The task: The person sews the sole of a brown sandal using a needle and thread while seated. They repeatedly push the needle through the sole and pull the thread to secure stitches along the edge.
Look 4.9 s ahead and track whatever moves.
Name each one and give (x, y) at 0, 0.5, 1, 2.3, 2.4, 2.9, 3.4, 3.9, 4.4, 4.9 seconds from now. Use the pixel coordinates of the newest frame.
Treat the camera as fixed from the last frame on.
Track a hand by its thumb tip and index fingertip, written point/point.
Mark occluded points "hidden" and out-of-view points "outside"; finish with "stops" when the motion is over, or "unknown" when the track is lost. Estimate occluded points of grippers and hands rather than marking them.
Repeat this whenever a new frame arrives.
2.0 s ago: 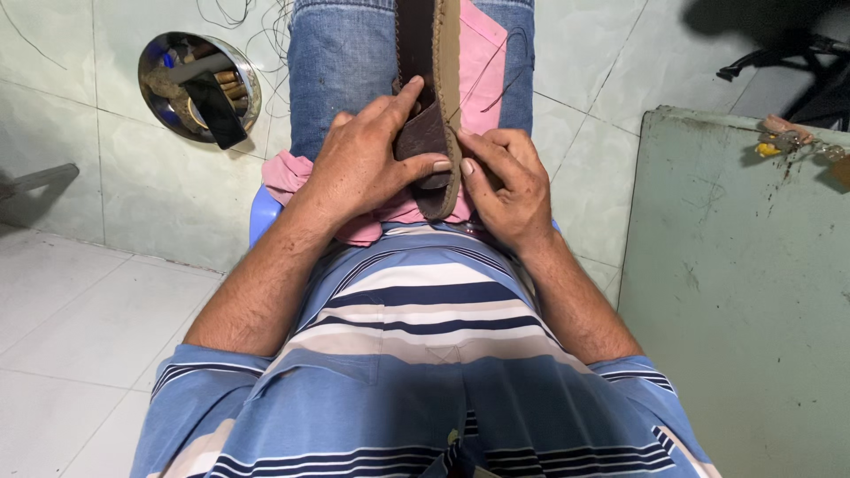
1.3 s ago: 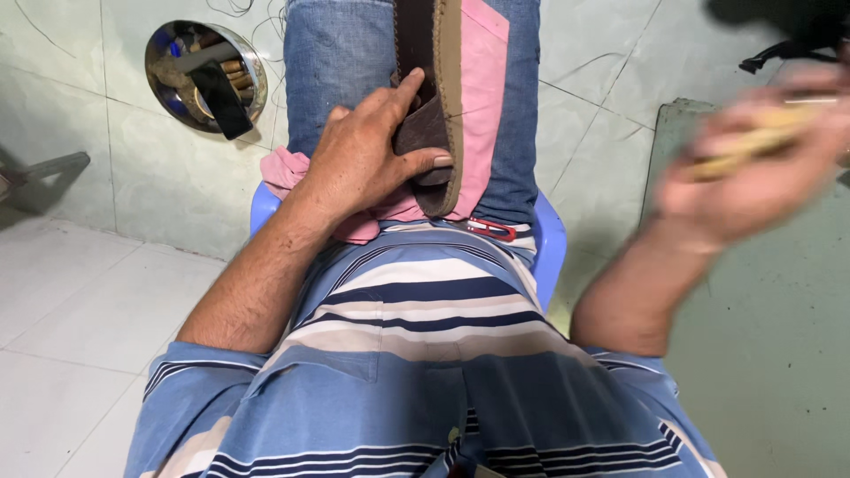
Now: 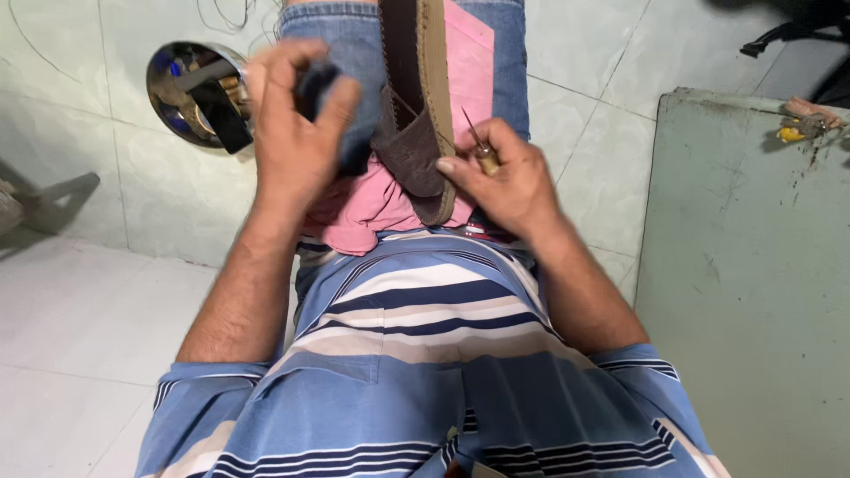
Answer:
wooden-handled awl needle: (485, 154) (508, 144) (504, 158) (497, 125) (477, 129) (481, 110) (474, 149) (468, 184) (490, 169) (470, 178)
black sewing thread: (416, 125) (469, 113) (455, 157) (449, 125) (361, 80) stops
left hand: (351, 85)/(323, 50) (447, 162)/(404, 45) (450, 160)/(407, 56) (426, 177)/(397, 73) (427, 174)/(400, 73) (424, 175)/(396, 76) (427, 173)/(400, 75) stops
right hand: (443, 169)/(462, 149) (509, 109)/(503, 130) (469, 145)/(485, 170) (440, 144)/(476, 75) (422, 145)/(453, 71) (423, 139)/(458, 36) (396, 103)/(430, 4) (449, 183)/(447, 146) (466, 160)/(475, 120) (448, 172)/(446, 138)

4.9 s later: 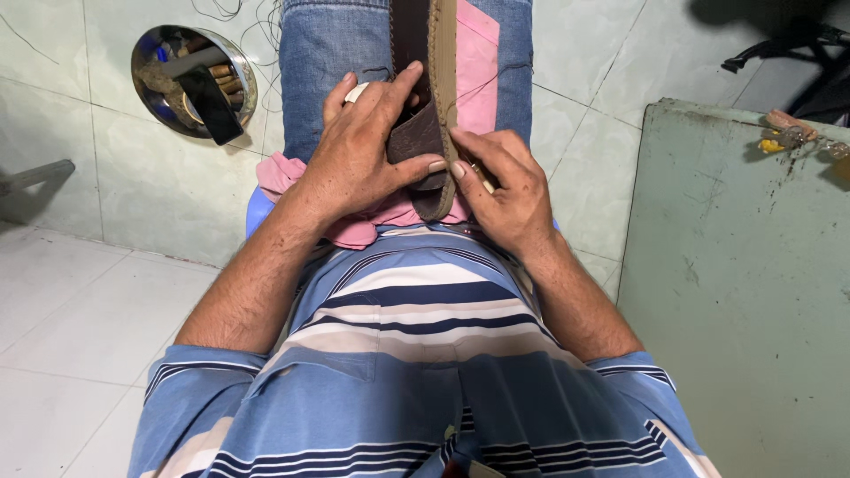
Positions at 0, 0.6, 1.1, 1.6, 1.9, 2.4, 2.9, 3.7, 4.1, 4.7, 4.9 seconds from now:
wooden-handled awl needle: (481, 173) (802, 186) (491, 151) (490, 152) (491, 152) (489, 152) (534, 133) (506, 178) (603, 71) (493, 133) (510, 126)
black sewing thread: (489, 81) (494, 108) (455, 131) (462, 135) (464, 135) (414, 112) (475, 122) (456, 175) (458, 157) (462, 128) (463, 120)
left hand: (439, 166)/(417, 67) (430, 157)/(416, 70) (409, 138)/(415, 127) (416, 147)/(417, 136) (413, 139)/(415, 149) (399, 108)/(380, 118) (470, 175)/(424, 47) (451, 169)/(421, 53) (446, 167)/(414, 51) stops
right hand: (459, 165)/(458, 132) outside/(847, 177) (446, 155)/(481, 104) (447, 157)/(473, 107) (449, 158)/(474, 108) (449, 154)/(471, 104) (515, 133)/(509, 149) (474, 161)/(481, 188) (575, 51)/(575, 40) (440, 128)/(466, 79) (485, 112)/(505, 62)

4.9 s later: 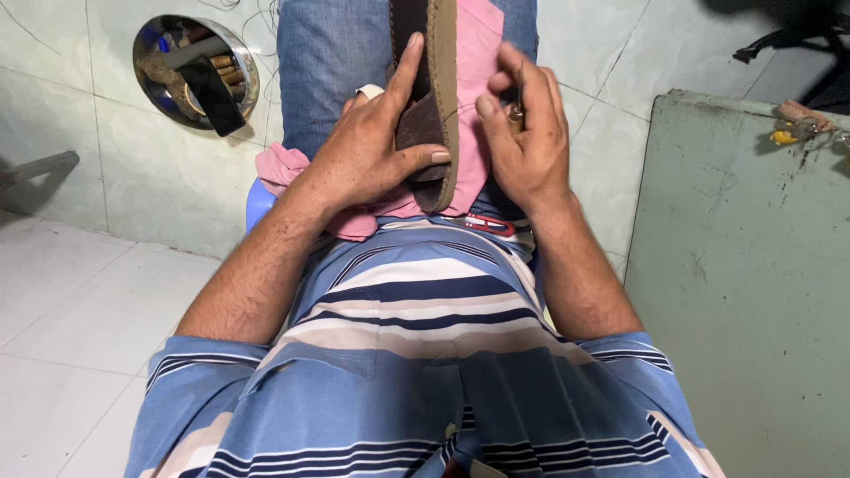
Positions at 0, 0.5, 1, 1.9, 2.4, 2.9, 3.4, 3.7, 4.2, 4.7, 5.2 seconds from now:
wooden-handled awl needle: (513, 114) (486, 163) (493, 161) (490, 163) (495, 167) (495, 160) (496, 167) (492, 164) (490, 159) (823, 175) (487, 150)
black sewing thread: (465, 109) (488, 105) (488, 105) (488, 105) (488, 105) (488, 105) (488, 105) (488, 105) (488, 108) (536, 129) (461, 120)
left hand: (444, 159)/(413, 39) (443, 156)/(414, 40) (444, 155)/(415, 38) (443, 156)/(416, 38) (446, 157)/(417, 39) (444, 155)/(414, 37) (447, 155)/(416, 38) (443, 156)/(413, 37) (445, 156)/(416, 38) (432, 153)/(415, 40) (405, 115)/(410, 130)
right hand: (487, 100)/(508, 48) (464, 153)/(461, 123) (472, 152)/(469, 121) (466, 152)/(463, 123) (472, 156)/(464, 127) (474, 151)/(459, 123) (472, 156)/(470, 129) (469, 151)/(459, 126) (466, 147)/(458, 122) outside (437, 158)/(477, 123)

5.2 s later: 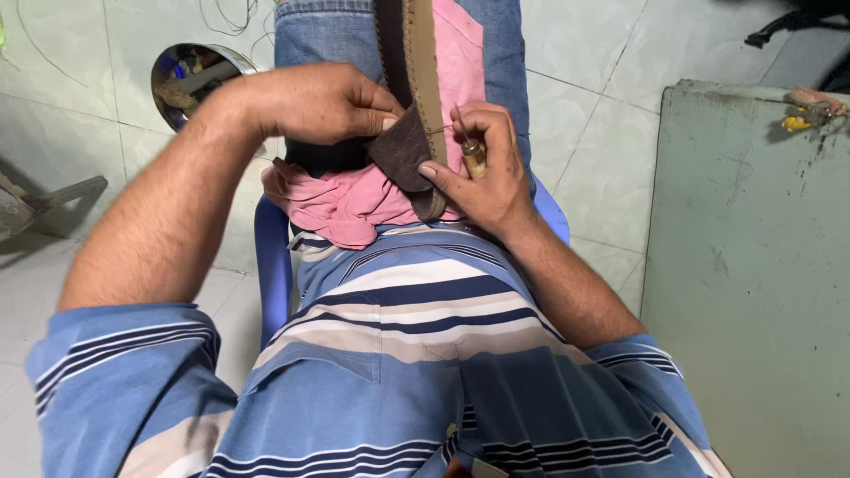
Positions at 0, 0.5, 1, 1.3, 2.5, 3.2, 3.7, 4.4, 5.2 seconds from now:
wooden-handled awl needle: (473, 154) (479, 148) (482, 154) (536, 123) (633, 114) (477, 174) (482, 173) (499, 169) (478, 179)
black sewing thread: (449, 126) (462, 128) (463, 127) (463, 126) (466, 98) stops
left hand: (392, 125)/(399, 139) (410, 107)/(389, 124) (417, 128)/(403, 84) (454, 163)/(397, 65) (439, 127)/(396, 68) (406, 105)/(403, 80) (404, 108)/(404, 90) stops
right hand: (424, 165)/(461, 129) (432, 158)/(451, 98) (445, 167)/(454, 137) (511, 119)/(509, 139) (625, 111)/(663, 54) (458, 166)/(452, 138) (462, 161)/(458, 131) (477, 154)/(475, 121) (459, 167)/(447, 135)

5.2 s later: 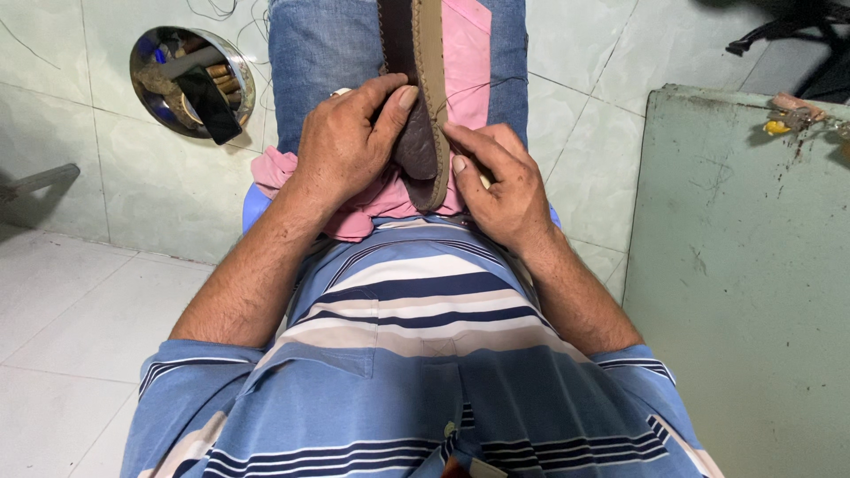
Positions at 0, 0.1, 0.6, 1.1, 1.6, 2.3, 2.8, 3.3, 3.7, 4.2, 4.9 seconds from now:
wooden-handled awl needle: (479, 171) (480, 172) (474, 167) (482, 170) (478, 168) (478, 167) (471, 163) (506, 125) (481, 143) (601, 112) (488, 165)
black sewing thread: (478, 86) (478, 86) (478, 86) (478, 86) (478, 86) (478, 86) (478, 86) (478, 86) (446, 142) (492, 66) (478, 45)
left hand: (410, 97)/(406, 81) (410, 97)/(406, 81) (410, 95)/(406, 79) (411, 96)/(407, 80) (410, 96)/(406, 78) (410, 97)/(405, 79) (408, 93)/(404, 77) (429, 138)/(403, 76) (438, 151)/(407, 78) (410, 107)/(404, 91) (414, 108)/(404, 88)
right hand: (461, 159)/(449, 126) (460, 160)/(449, 128) (459, 156)/(448, 125) (463, 155)/(455, 125) (459, 154)/(447, 124) (458, 156)/(448, 127) (455, 151)/(447, 121) (474, 111)/(486, 56) (447, 147)/(448, 151) (582, 100)/(568, 77) (466, 152)/(455, 127)

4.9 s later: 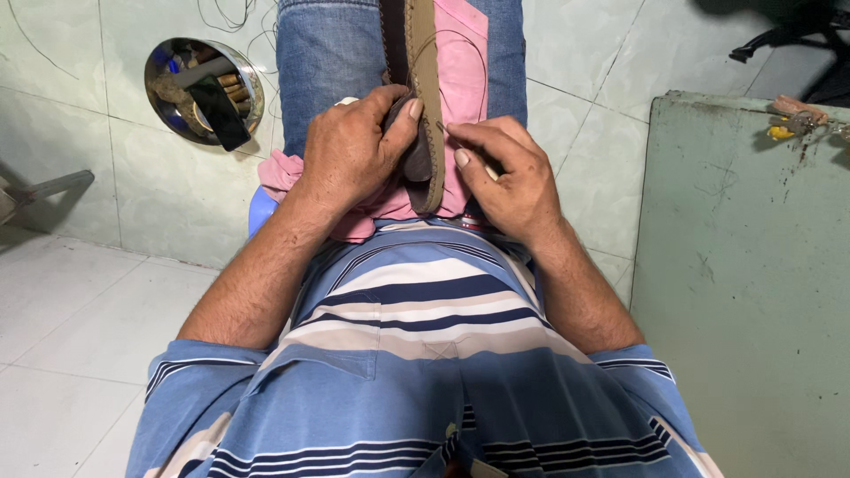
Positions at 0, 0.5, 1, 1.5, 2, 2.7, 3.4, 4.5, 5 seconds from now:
wooden-handled awl needle: (486, 165) (478, 169) (487, 158) (476, 170) (481, 170) (472, 167) (472, 168) (805, 138) (473, 148)
black sewing thread: (474, 46) (474, 46) (474, 46) (474, 46) (474, 46) (474, 46) (474, 48) (512, 123) (438, 129)
left hand: (414, 109)/(405, 91) (415, 110)/(406, 91) (415, 111)/(405, 90) (415, 112)/(405, 92) (416, 112)/(406, 91) (415, 113)/(407, 91) (416, 112)/(408, 90) (413, 129)/(403, 98) (398, 132)/(391, 149)
right hand: (464, 152)/(453, 127) (457, 154)/(443, 129) (473, 150)/(467, 114) (458, 157)/(445, 130) (462, 158)/(455, 126) (454, 157)/(443, 131) (454, 157)/(444, 126) outside/(840, 136) (432, 153)/(460, 130)

